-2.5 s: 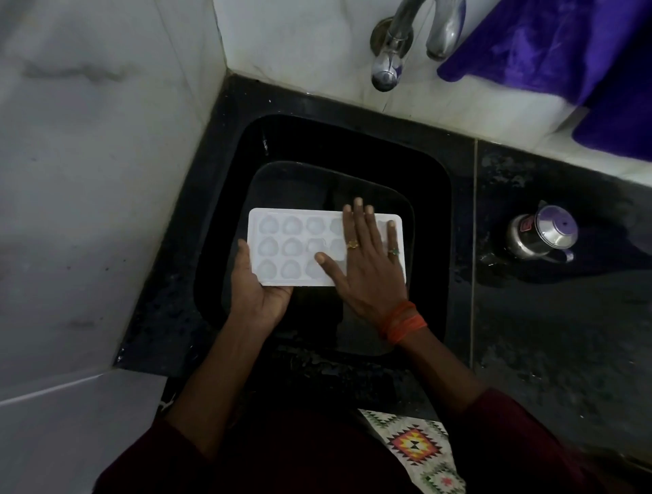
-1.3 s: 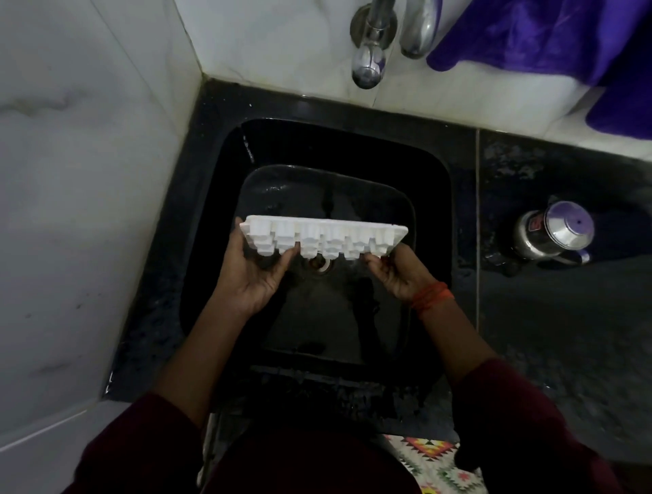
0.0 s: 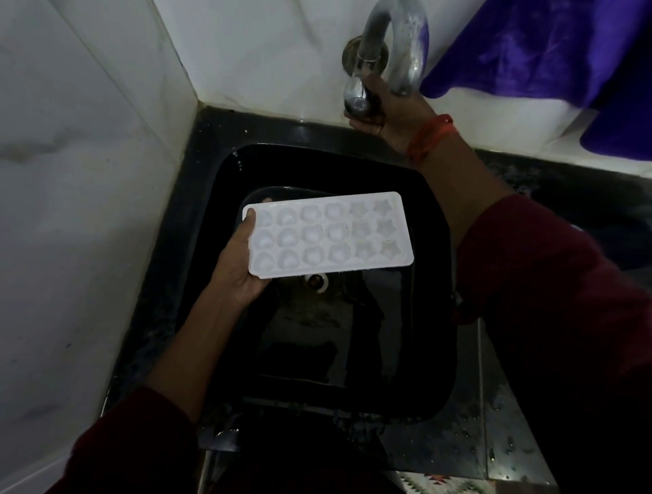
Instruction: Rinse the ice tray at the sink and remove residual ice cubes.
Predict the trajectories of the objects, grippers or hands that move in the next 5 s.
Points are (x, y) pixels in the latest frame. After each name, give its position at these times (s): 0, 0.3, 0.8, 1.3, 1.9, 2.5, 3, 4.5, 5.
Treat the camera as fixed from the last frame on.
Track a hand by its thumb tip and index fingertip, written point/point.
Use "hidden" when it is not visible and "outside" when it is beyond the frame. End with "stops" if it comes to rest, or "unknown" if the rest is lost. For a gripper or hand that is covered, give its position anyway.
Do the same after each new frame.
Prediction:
white ice cube tray: (328, 234) (332, 233) (332, 219) (328, 209) (360, 195) (391, 193) (366, 228) (335, 215) (397, 207)
left hand: (260, 207)/(285, 210) (272, 204)/(299, 206) (264, 195)/(288, 197) (262, 185)/(288, 187) (276, 189)/(310, 189) (315, 183)/(339, 177) (305, 207)/(325, 204) (275, 220)/(289, 222) (329, 198)/(348, 208)
right hand: (365, 88)/(362, 93) (362, 92)/(364, 94) (362, 97)/(368, 94) (360, 145)/(362, 142) (279, 239)/(290, 194) (398, 184)/(406, 149) (405, 214)/(404, 207) (385, 180)/(382, 199) (458, 177)/(453, 198)

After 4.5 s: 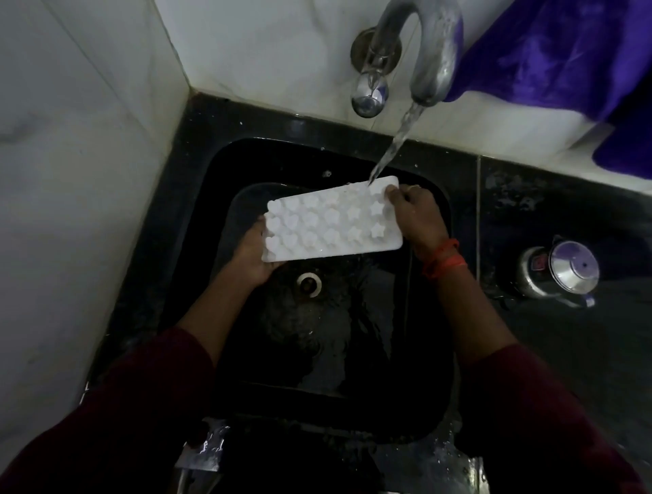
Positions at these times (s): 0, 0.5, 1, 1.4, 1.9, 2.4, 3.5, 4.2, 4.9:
white ice cube tray: (333, 220) (400, 215) (348, 236) (347, 242) (305, 232) (288, 237) (313, 250) (340, 226) (379, 282)
left hand: (269, 221)/(284, 224) (328, 201)/(347, 212) (281, 212)/(294, 216) (283, 219)/(297, 221) (240, 212)/(251, 212) (238, 218)/(252, 227) (303, 253)/(318, 238) (244, 199)/(251, 181) (244, 240)/(267, 223)
right hand: (389, 187)/(384, 206) (467, 188)/(462, 210) (382, 220)/(405, 192) (291, 231)/(289, 199) (376, 210)/(389, 194) (367, 86)/(357, 103) (306, 231)/(305, 248) (384, 242)/(404, 199) (423, 335)/(440, 302)

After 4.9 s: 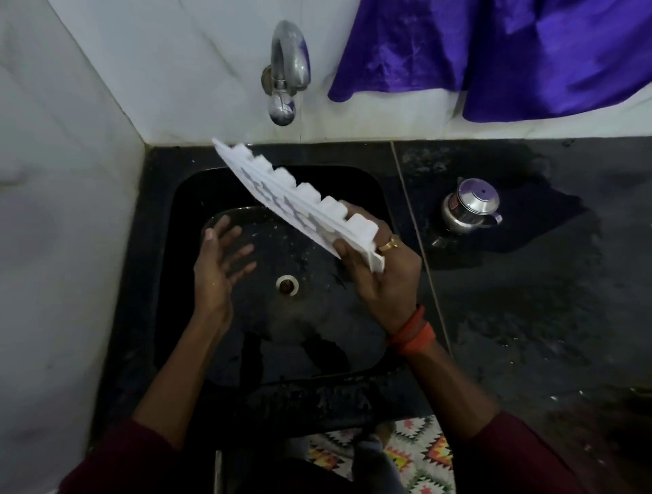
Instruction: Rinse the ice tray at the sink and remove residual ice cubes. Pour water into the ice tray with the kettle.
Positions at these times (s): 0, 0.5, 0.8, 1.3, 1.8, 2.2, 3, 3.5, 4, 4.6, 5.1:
white ice cube tray: (301, 206) (401, 265) (479, 272) (495, 285) (491, 289) stops
small steel kettle with purple lid: (471, 206) (471, 206) (471, 206) (471, 206) (471, 206) (471, 206) (473, 209) (523, 198) (581, 237) (610, 272) (603, 282)
left hand: (210, 231)/(227, 220) (302, 256)/(321, 258) (399, 275)/(411, 274) (439, 294)/(434, 283) (436, 294)/(429, 286) (435, 292)/(433, 287) (435, 293)/(438, 288) (434, 296)/(436, 292) (434, 298)/(438, 294) (434, 298)/(434, 292) (432, 299)/(428, 292)
right hand: (344, 237)/(349, 213) (451, 258)/(459, 240) (552, 252)/(538, 250) (553, 268)/(549, 266) (547, 269)/(547, 269) (514, 219)/(502, 224) (492, 221)/(492, 230) (549, 206)/(545, 225) (625, 242)/(609, 262) outside/(646, 292) (644, 273)/(643, 294)

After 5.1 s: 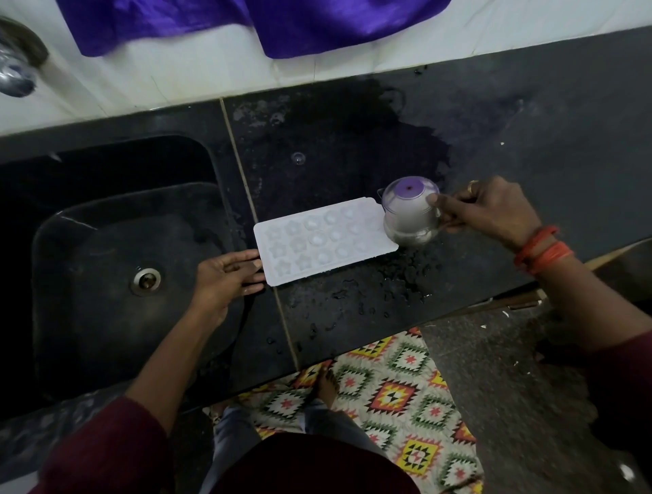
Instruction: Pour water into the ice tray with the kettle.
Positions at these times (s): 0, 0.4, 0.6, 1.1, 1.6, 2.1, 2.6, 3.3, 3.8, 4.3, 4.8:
small steel kettle with purple lid: (411, 211) (408, 208) (408, 209) (409, 211) (409, 213) (408, 214) (408, 213) (411, 209) (419, 221) (414, 227) (415, 230)
right hand: (432, 194)/(441, 216) (427, 190)/(439, 213) (425, 190)/(438, 211) (423, 189)/(438, 209) (417, 189)/(436, 211) (414, 188)/(435, 209) (412, 189)/(435, 209) (425, 194)/(440, 213) (429, 202)/(448, 219) (421, 204)/(443, 224) (420, 206)/(442, 225)

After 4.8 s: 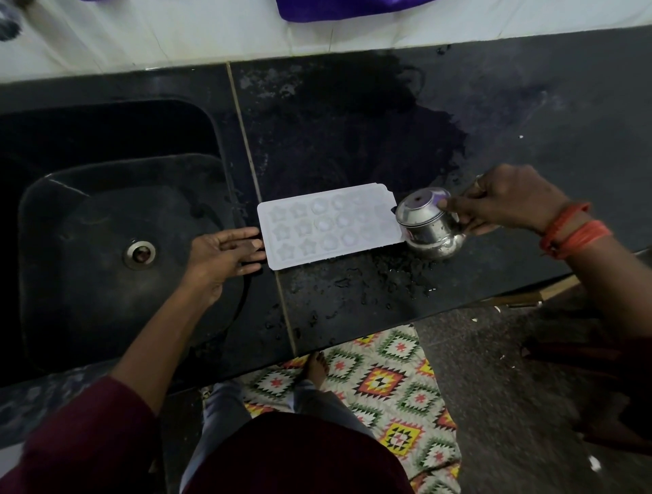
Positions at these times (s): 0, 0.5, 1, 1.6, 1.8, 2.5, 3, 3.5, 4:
small steel kettle with purple lid: (430, 222) (428, 223) (435, 225) (437, 234) (438, 235) (437, 233) (417, 227) stops
right hand: (438, 198)/(458, 219) (438, 197)/(457, 220) (446, 203)/(465, 224) (448, 214)/(467, 232) (447, 216)/(467, 235) (449, 216)/(469, 237) (430, 212)/(453, 231) stops

